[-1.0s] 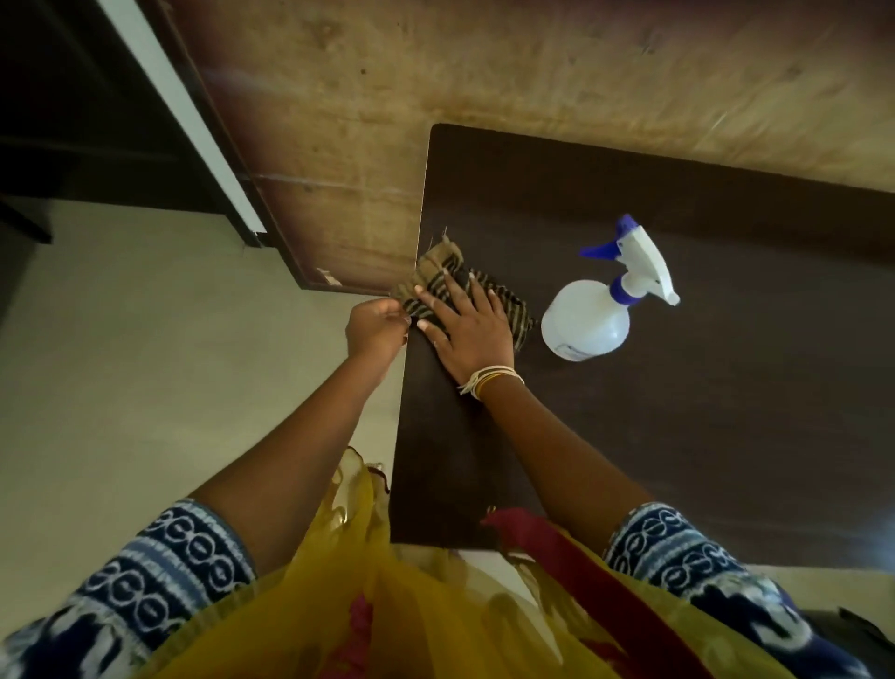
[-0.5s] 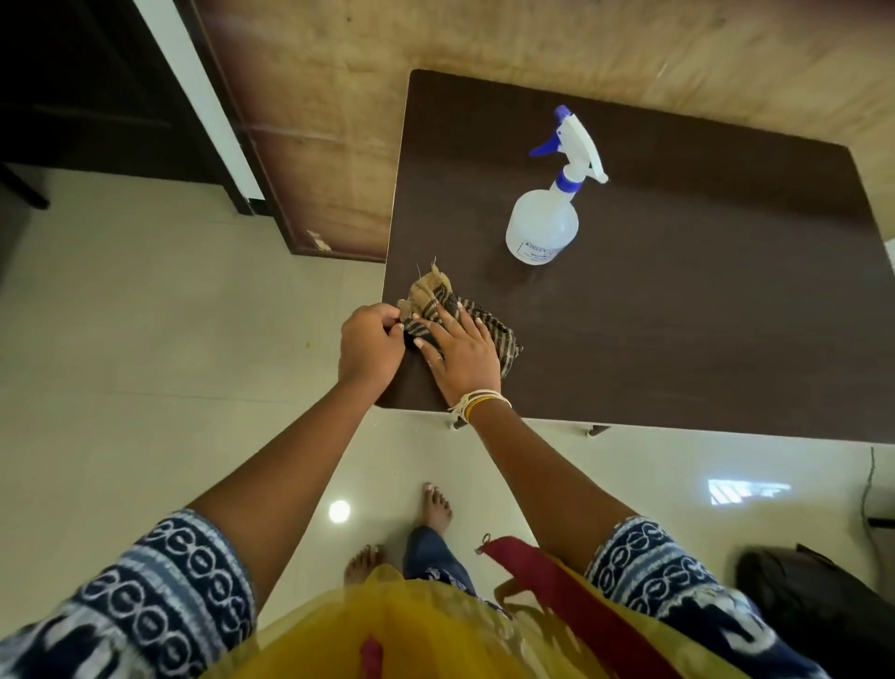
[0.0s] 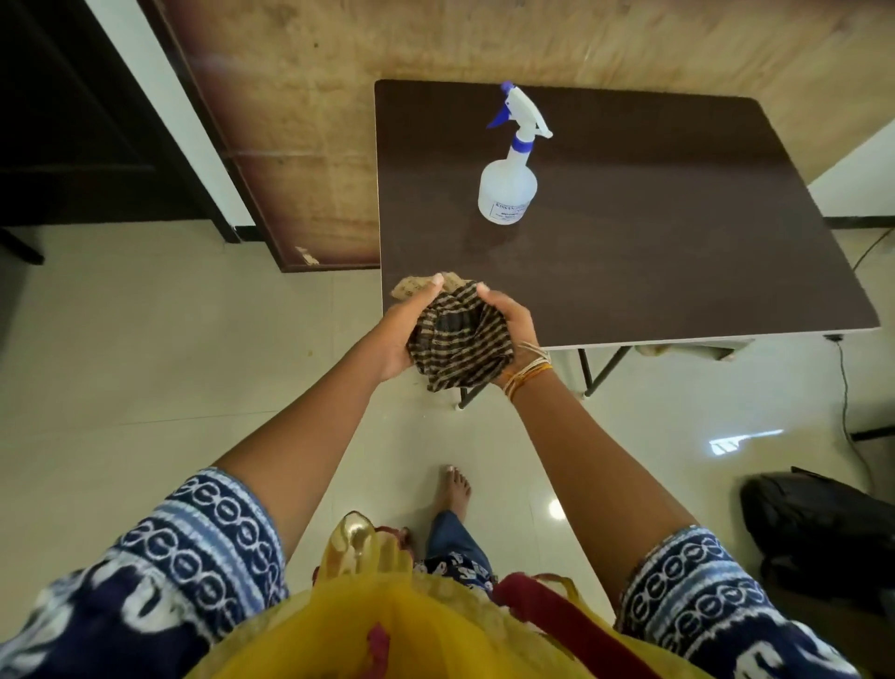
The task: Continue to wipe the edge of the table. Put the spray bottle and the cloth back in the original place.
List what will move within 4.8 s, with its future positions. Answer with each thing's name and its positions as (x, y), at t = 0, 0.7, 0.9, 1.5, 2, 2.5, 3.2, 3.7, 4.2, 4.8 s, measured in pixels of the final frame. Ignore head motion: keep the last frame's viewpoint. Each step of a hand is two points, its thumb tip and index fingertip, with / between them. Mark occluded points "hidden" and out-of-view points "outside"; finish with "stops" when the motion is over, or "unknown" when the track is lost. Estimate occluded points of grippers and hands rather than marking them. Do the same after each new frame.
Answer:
brown and black checked cloth: (456, 333) (539, 318) (583, 302) (618, 276) (514, 238) (469, 225) (524, 215) (671, 231) (659, 267) (651, 264)
white spray bottle with blue nozzle: (510, 175) (510, 175) (510, 175) (510, 175) (510, 175) (509, 172) (582, 180) (741, 192) (797, 187) (793, 174)
left hand: (446, 281)/(462, 303) (553, 296)/(521, 287) (610, 282)/(586, 291) (644, 245)/(615, 252) (515, 193)/(487, 211) (470, 182)/(452, 201) (534, 176)/(518, 189) (688, 199)/(669, 206) (675, 250)/(638, 241) (729, 215)/(724, 157)
right hand: (473, 294)/(450, 297) (568, 315)/(558, 298) (612, 300)/(596, 268) (652, 233)/(643, 251) (554, 198)/(553, 193) (501, 161)/(510, 152) (589, 160)/(589, 156) (755, 172)/(750, 166) (817, 164)/(811, 162) (817, 147)/(814, 146)

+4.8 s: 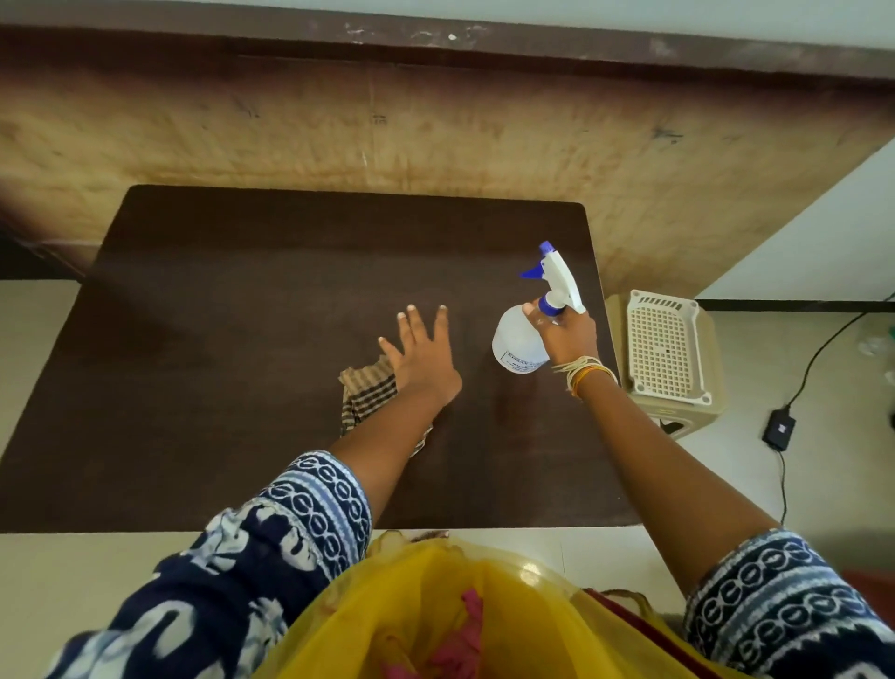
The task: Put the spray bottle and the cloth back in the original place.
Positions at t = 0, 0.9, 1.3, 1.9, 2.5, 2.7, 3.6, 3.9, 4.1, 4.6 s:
brown and black checked cloth: (372, 399) (372, 399) (372, 399) (372, 399) (372, 399) (390, 421) (473, 334) (602, 326) (679, 337) (685, 357)
white spray bottle with blue nozzle: (531, 326) (689, 300) (669, 303) stops
left hand: (451, 370)/(444, 303) (640, 285)/(627, 250) (622, 284)/(610, 260) (595, 288)/(587, 270) (408, 361)/(399, 341) (385, 393)/(363, 367) (463, 316)/(463, 306) (604, 314)/(586, 290) (673, 321)/(666, 279) (676, 352)/(671, 329)
right hand: (532, 305)/(547, 296) (688, 286)/(698, 284) (672, 302)/(681, 296) (653, 284)/(653, 288) (455, 354)/(445, 354) (419, 369)/(413, 370) (502, 329)/(485, 328) (632, 327)/(612, 322) (700, 318)/(685, 319) (709, 351)/(708, 337)

